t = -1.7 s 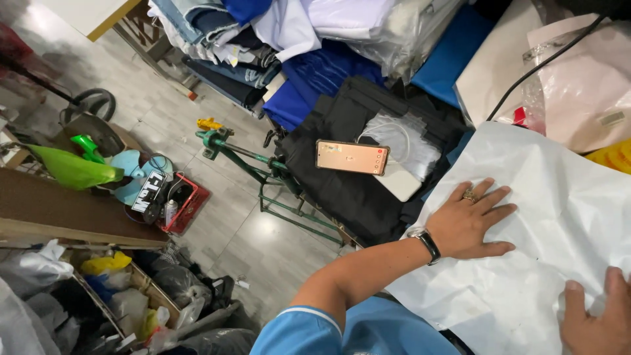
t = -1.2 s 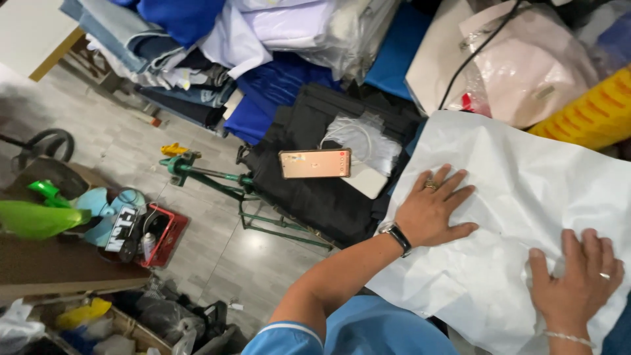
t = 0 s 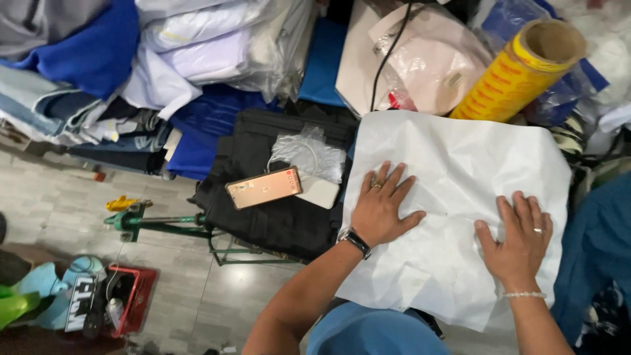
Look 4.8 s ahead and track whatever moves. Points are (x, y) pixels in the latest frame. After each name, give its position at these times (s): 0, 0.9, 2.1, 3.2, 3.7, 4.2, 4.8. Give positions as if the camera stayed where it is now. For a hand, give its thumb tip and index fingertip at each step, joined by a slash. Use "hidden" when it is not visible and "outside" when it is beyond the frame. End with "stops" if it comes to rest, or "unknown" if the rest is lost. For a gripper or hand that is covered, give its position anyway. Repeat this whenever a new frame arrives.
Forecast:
left hand: (424, 213)/(412, 178) (424, 213)/(414, 178) (423, 212)/(415, 178) (425, 214)/(413, 180) (432, 220)/(421, 177) (431, 217)/(420, 179) (434, 224)/(421, 179)

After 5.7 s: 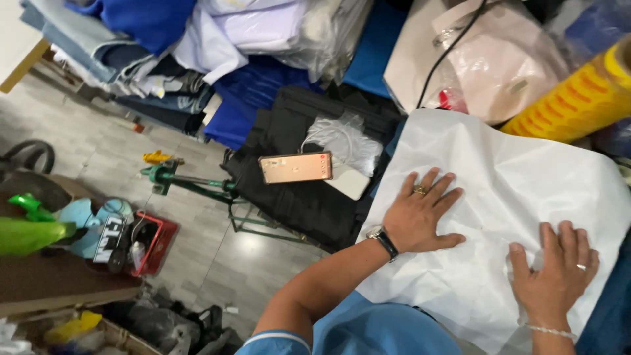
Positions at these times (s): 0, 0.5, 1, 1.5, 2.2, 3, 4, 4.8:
smartphone with lit peach screen: (295, 168) (295, 168) (295, 168) (295, 168) (296, 170) (313, 149) (397, 149) (356, 150)
left hand: (464, 240)/(458, 190) (465, 239)/(458, 191) (465, 239)/(460, 191) (465, 235)/(460, 187) (459, 242)/(461, 192) (466, 245)/(461, 195) (373, 206)/(363, 182) (338, 157)/(351, 143)
right hand: (515, 245)/(544, 229) (517, 244)/(546, 228) (516, 244)/(545, 228) (529, 245)/(553, 227) (325, 187)/(296, 154) (335, 166)/(327, 127) (371, 187)/(424, 146) (357, 185)/(378, 140)

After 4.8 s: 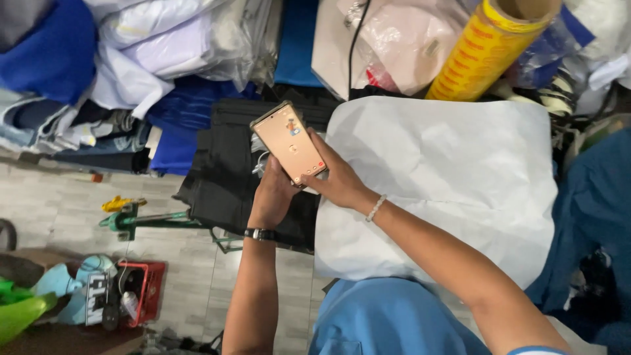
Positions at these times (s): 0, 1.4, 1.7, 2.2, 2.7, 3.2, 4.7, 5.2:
smartphone with lit peach screen: (290, 144) (250, 150) (251, 151) (251, 152) (250, 152) stops
left hand: (273, 156)/(286, 138) (237, 163)/(259, 144) (237, 163)/(261, 147) (236, 165)/(259, 148) (235, 165)/(259, 147) (230, 169)/(257, 150) (243, 176)/(249, 148) (239, 183)/(244, 147)
right hand: (301, 178)/(311, 129) (292, 168)/(274, 132) (291, 168)/(274, 133) (292, 168)/(276, 134) (289, 169)/(275, 136) (289, 168)/(276, 142) (287, 173)/(276, 146) (279, 185)/(277, 141)

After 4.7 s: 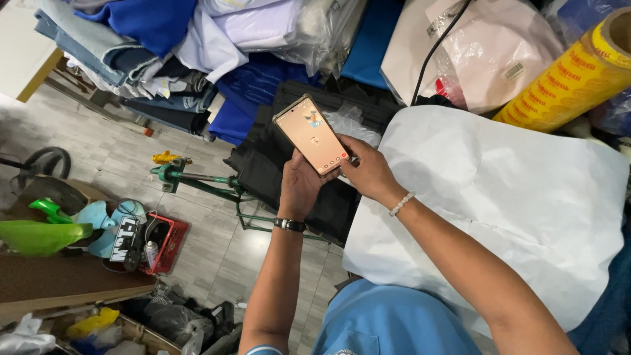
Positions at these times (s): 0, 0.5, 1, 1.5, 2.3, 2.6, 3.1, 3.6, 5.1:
smartphone with lit peach screen: (311, 135) (311, 134) (305, 136) (301, 145) (295, 161) (295, 162) (301, 159) stops
left hand: (299, 154)/(309, 130) (297, 159)/(306, 127) (298, 160)/(301, 130) (273, 159)/(295, 138) (260, 168)/(261, 161) (260, 170)/(260, 164) (267, 161)/(265, 156) (267, 173)/(259, 162) (397, 232)/(388, 216)
right hand: (341, 160)/(337, 133) (331, 171)/(338, 129) (317, 176)/(334, 128) (327, 169)/(326, 127) (326, 165)/(308, 141) (325, 170)/(306, 141) (334, 152)/(323, 136) (332, 148)/(324, 140) (338, 135)/(333, 117)

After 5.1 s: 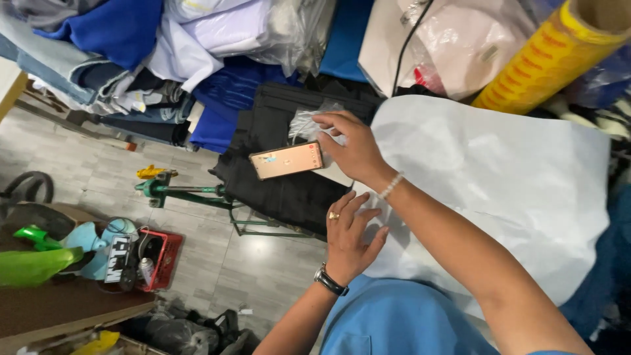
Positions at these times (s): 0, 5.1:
right hand: (320, 134)/(313, 116) outside

